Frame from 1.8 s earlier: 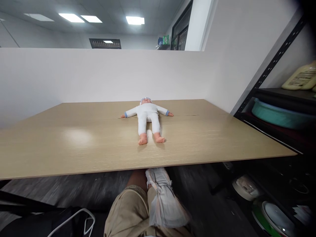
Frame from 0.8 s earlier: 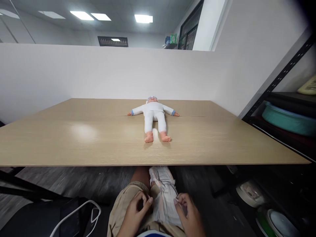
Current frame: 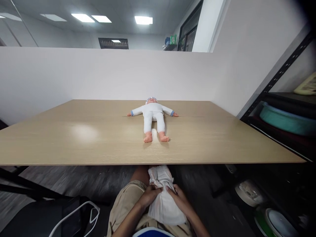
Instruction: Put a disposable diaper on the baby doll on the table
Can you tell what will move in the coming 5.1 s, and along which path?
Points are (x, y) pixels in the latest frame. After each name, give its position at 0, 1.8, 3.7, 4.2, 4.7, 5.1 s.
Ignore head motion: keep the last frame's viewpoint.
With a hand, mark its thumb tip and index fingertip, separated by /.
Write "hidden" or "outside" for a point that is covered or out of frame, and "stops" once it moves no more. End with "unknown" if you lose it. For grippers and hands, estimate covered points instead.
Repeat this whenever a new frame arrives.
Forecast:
baby doll in white outfit: (153, 112) (153, 112) (150, 103) (150, 105) (150, 109) (150, 109)
white disposable diaper: (163, 196) (156, 167) hidden (150, 122) stops
right hand: (167, 186)/(169, 189) (150, 158)/(147, 144) unknown

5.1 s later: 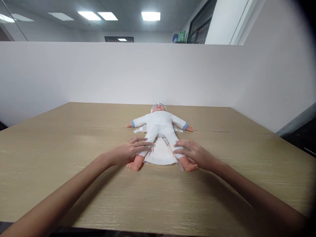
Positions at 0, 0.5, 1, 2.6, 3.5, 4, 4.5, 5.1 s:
white disposable diaper: (160, 148) (160, 148) (162, 146) (162, 137) (165, 139) (162, 140) (162, 138) (159, 142)
left hand: (133, 155)/(153, 150) (156, 166)/(153, 152) (152, 152)/(153, 151) (151, 122)/(149, 123) (176, 137)/(173, 126) (172, 137)/(171, 127) (154, 127)/(154, 122) (140, 140)/(132, 143)
right hand: (188, 152)/(175, 153) (182, 156)/(173, 151) (175, 154)/(170, 151) (178, 130)/(180, 131) (186, 134)/(193, 142) (167, 126)/(170, 129) (173, 140)/(168, 127) (151, 129)/(157, 129)

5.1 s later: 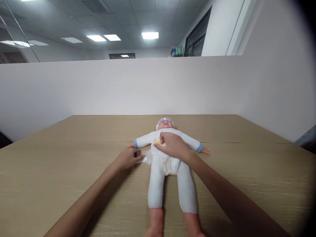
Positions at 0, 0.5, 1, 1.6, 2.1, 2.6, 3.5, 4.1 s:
left hand: (145, 155)/(136, 159) (151, 138)/(143, 146) (158, 137)/(156, 138) (154, 138)/(153, 140) (168, 174)/(163, 175) (170, 172)/(159, 174) (168, 170)/(162, 169) (166, 167)/(158, 161)
right hand: (157, 143)/(164, 143) (154, 145)/(164, 144) (160, 139)/(166, 144) (169, 140)/(174, 144) (178, 176)/(179, 178) (176, 176)/(177, 179) (174, 177)/(175, 174) (179, 169)/(184, 167)

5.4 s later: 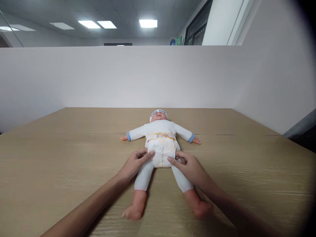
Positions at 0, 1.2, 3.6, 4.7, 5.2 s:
baby doll in white outfit: (160, 136) (161, 137) outside hidden hidden
white disposable diaper: (162, 149) (162, 151) outside hidden hidden
left hand: (156, 152)/(154, 159) (153, 149)/(155, 152) outside unknown
right hand: (168, 157)/(168, 161) (171, 152)/(171, 157) (246, 215)/(228, 185) outside unknown

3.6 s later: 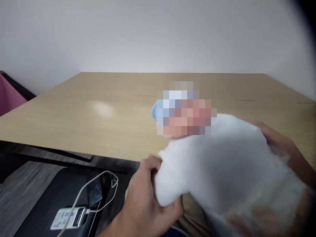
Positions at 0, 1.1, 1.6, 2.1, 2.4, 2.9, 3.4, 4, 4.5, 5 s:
baby doll in white outfit: (230, 174) outside outside stops
left hand: (172, 190)/(163, 170) outside/(127, 236) unknown
right hand: (239, 141)/(231, 126) (207, 216)/(202, 213) outside (179, 235)/outside (180, 234)/outside (184, 226)/outside outside unknown

